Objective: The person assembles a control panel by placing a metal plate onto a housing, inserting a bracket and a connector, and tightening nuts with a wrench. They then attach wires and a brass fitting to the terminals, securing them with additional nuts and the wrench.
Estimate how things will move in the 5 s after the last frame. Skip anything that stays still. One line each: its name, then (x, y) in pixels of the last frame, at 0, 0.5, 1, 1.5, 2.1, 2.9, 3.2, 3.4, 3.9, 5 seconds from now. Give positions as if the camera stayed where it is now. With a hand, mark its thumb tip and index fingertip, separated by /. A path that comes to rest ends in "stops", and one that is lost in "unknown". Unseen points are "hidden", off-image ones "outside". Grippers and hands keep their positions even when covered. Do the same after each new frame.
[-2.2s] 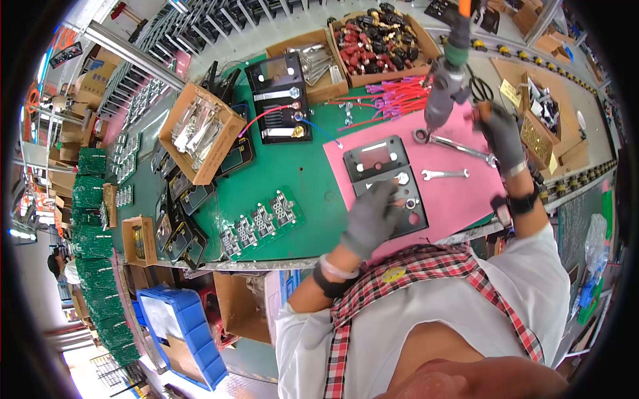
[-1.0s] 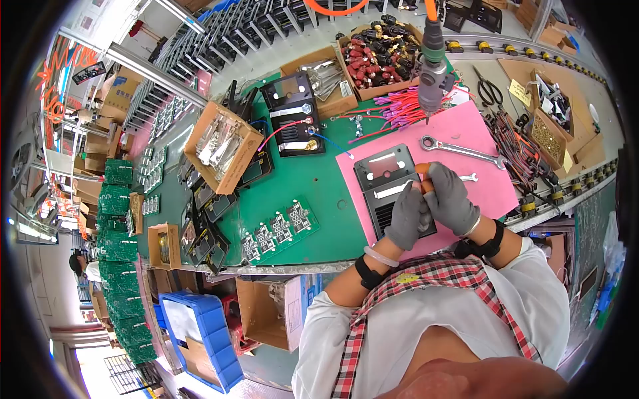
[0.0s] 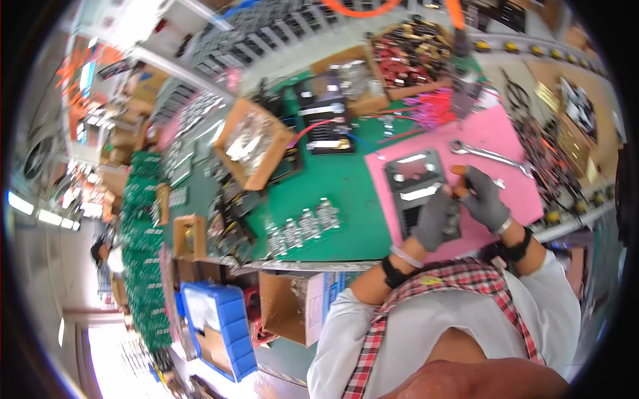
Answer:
small metal nut: hidden (459, 188) hidden hidden hidden hidden hidden hidden hidden (476, 163)
left hand: (445, 184)/(448, 203) (448, 184)/(452, 197) (454, 185)/(456, 200) (456, 191)/(456, 200) (456, 189)/(457, 202) (451, 188)/(456, 198) (448, 188)/(452, 201) (450, 189)/(451, 203) (436, 188)/(444, 196) (441, 195)/(449, 205)
right hand: (458, 191)/(457, 170) (466, 190)/(461, 168) (464, 191)/(460, 180) (464, 195)/(458, 177) (469, 198)/(466, 186) (467, 198)/(465, 186) (464, 201)/(463, 192) (464, 198)/(463, 186) (477, 166)/(478, 156) (463, 209)/(462, 200)

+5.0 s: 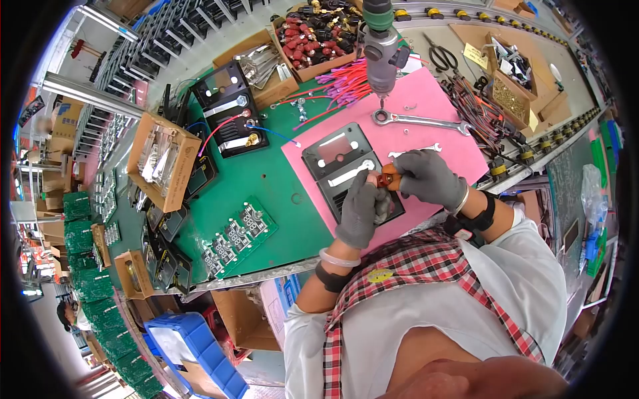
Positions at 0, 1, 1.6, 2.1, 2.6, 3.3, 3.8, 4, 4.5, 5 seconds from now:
black panel housing: (351, 178) (353, 183) (347, 194) (344, 194) (345, 193) (346, 193) (341, 188) (331, 188) (338, 182) (340, 182)
red terminal connector: (380, 180) (300, 226) hidden hidden hidden hidden hidden hidden hidden hidden
red insulating washer: (386, 180) (415, 170) (415, 170) (415, 170) (386, 177) (363, 192) hidden hidden hidden hidden
left hand: (372, 174)/(383, 183) (290, 223)/(303, 226) (360, 211)/(372, 206) (343, 203)/(362, 196) (348, 207)/(365, 195) (365, 217)/(369, 204) (369, 227)/(366, 201) (349, 229)/(361, 200) (357, 226)/(363, 210) (354, 226)/(360, 209)
right hand: (401, 184)/(398, 175) (395, 194)/(381, 177) (395, 208)/(380, 189) (427, 171)/(422, 160) (394, 182)/(388, 177) (374, 194)/(365, 190) (368, 185)/(364, 179) (363, 193)/(357, 186) (367, 190)/(362, 182) (367, 190)/(367, 184)

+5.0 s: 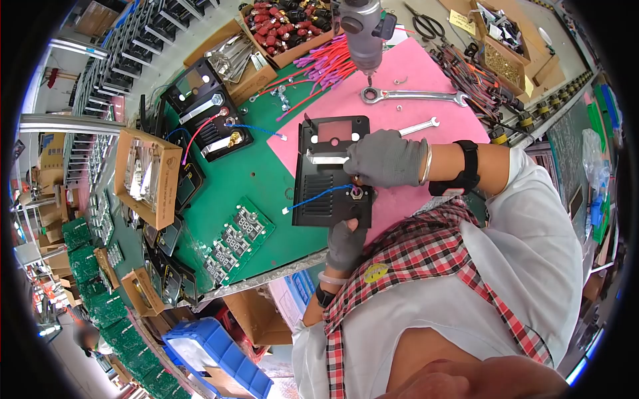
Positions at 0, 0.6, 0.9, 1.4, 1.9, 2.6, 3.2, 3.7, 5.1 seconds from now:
black panel housing: (333, 172) (332, 172) (331, 173) (331, 173) (331, 173) (331, 173) (330, 173) (331, 173) (347, 161)
red terminal connector: hidden (357, 179) hidden hidden hidden hidden (356, 179) (357, 178) (374, 161)
small open-end wrench: (413, 129) (413, 129) (413, 129) (413, 129) (413, 129) (413, 129) (413, 129) (413, 129) (394, 147)
small metal nut: (399, 108) (390, 118) hidden hidden hidden hidden (355, 177) (356, 176) (374, 160)
red insulating washer: hidden (357, 179) hidden hidden hidden hidden hidden hidden (374, 162)
left hand: (355, 218)/(359, 198) (357, 215)/(363, 193) (354, 218)/(361, 191) (353, 218)/(361, 190) (349, 217)/(364, 192) (354, 219)/(363, 192) (352, 220)/(362, 191) (351, 218)/(361, 190) (339, 201)/(332, 182)
right hand: (364, 178)/(363, 171) (396, 122)/(389, 115) (366, 176)/(359, 171) (361, 175)/(362, 163) (362, 172)/(368, 162) (364, 175)/(368, 162) (365, 179)/(360, 170) (362, 176)/(359, 167) (400, 151)/(395, 144)

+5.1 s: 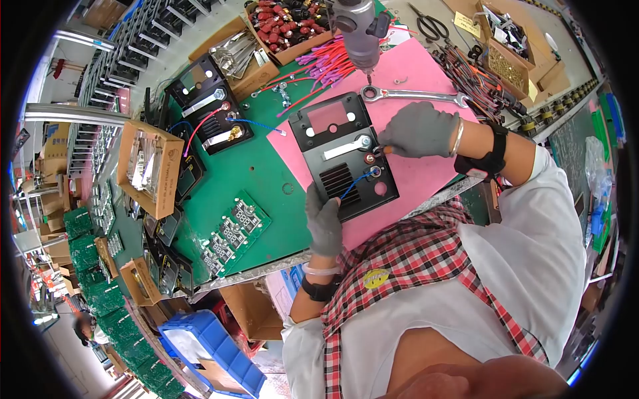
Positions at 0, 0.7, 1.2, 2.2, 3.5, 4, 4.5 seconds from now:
right hand: (397, 150)/(392, 143) (391, 145)/(387, 140) (381, 147)/(383, 143) (395, 149)/(399, 141) (389, 153)/(395, 148) (391, 159)/(405, 166) (390, 148)/(394, 141)

